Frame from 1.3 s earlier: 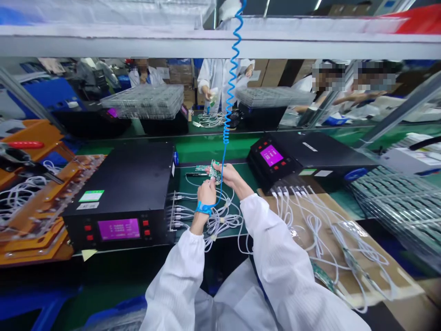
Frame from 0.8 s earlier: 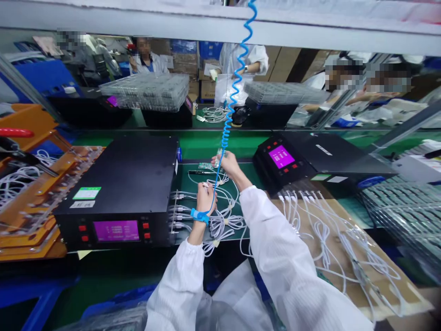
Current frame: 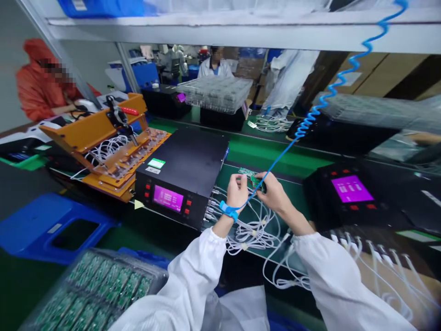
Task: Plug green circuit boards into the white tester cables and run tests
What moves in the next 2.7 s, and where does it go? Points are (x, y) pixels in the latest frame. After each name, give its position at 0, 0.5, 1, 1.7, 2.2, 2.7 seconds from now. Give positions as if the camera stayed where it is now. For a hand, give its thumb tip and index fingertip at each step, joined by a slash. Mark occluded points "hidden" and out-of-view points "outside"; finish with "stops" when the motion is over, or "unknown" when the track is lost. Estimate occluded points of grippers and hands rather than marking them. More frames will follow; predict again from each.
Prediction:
bunch of green circuit boards: (256, 182) (254, 187) (295, 169) (294, 172) (248, 167) (265, 178)
narrow green circuit board: (245, 172) (245, 172) (245, 172) (245, 172) (245, 172) (258, 177)
left hand: (245, 174)/(245, 178) (247, 179)/(248, 188) (254, 182)/(251, 187) (246, 193)/(240, 182) (255, 196)/(256, 193) (253, 171)/(254, 180)
right hand: (258, 188)/(252, 179) (260, 191)/(249, 182) (285, 162)/(285, 168) (294, 158)/(296, 163) (248, 174)/(247, 165) (270, 184)/(259, 175)

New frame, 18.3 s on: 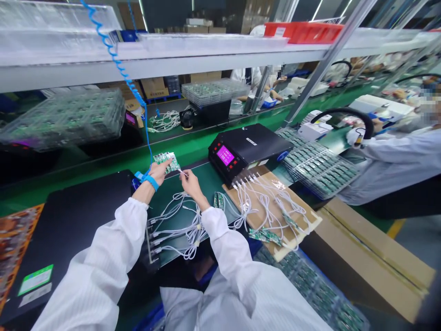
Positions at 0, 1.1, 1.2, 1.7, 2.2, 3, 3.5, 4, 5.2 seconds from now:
fanned stack of green circuit boards: hidden (168, 161) (167, 161) (168, 161) (168, 161) (170, 160) (170, 161) (172, 161) (183, 169)
white tester cable: (185, 178) (184, 178) (183, 177) (185, 177) (185, 177) (187, 178) (187, 176) (195, 175) (195, 176)
right hand: (181, 173)/(179, 174) (181, 173)/(177, 178) (182, 173)/(177, 178) (183, 172)/(179, 180) (184, 172)/(179, 179) (185, 174)/(182, 181) (186, 173)/(183, 180) (192, 173)/(189, 169) (192, 169)/(188, 173)

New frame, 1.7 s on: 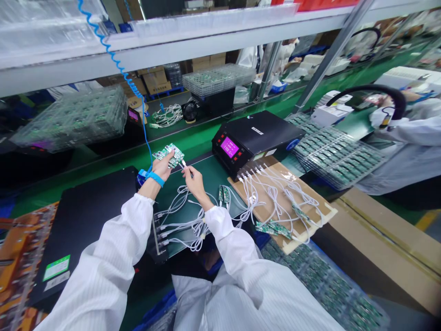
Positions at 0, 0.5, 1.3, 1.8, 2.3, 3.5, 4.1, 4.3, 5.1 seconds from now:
fanned stack of green circuit boards: (170, 155) (170, 155) (172, 155) (172, 155) (174, 155) (185, 163) stops
white tester cable: (187, 171) (187, 170) (189, 171) (189, 170) (197, 168) (197, 170) (196, 169) (196, 169) (194, 173)
left hand: (176, 151)/(173, 150) (175, 151)/(172, 150) (180, 152)/(174, 152) (179, 153)/(175, 154) (184, 154)/(179, 154) (188, 163)/(188, 166) (187, 164)/(189, 165) stops
right hand: (186, 166)/(182, 174) (186, 166)/(182, 174) (188, 168)/(185, 176) (188, 167)/(186, 174) (195, 167)/(192, 163) (194, 163)/(191, 166) stops

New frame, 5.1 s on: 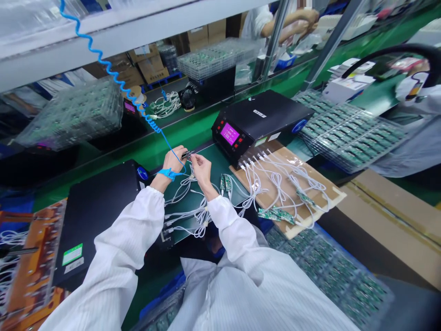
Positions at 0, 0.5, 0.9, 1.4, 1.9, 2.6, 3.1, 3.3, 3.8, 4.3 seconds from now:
fanned stack of green circuit boards: (185, 155) (165, 150) (164, 149) (166, 155) (165, 149) (163, 147) (167, 148) (170, 149) (172, 146) (174, 145)
narrow green circuit board: (189, 157) (176, 159) (179, 162) stops
white tester cable: (178, 195) (178, 195) (178, 195) (175, 189) (183, 165) (180, 161) (183, 162) (186, 161) (194, 159) (189, 159)
left hand: (185, 157)/(189, 158) (169, 151)/(170, 150) (173, 152)/(169, 150) (165, 148)/(161, 146) (171, 146)/(167, 145) (168, 143)/(165, 143) (174, 145)/(166, 146) (179, 147)/(172, 149) (182, 145)/(176, 148) (181, 141)/(175, 145)
right hand: (191, 153)/(190, 156) (174, 166)/(169, 164) unknown

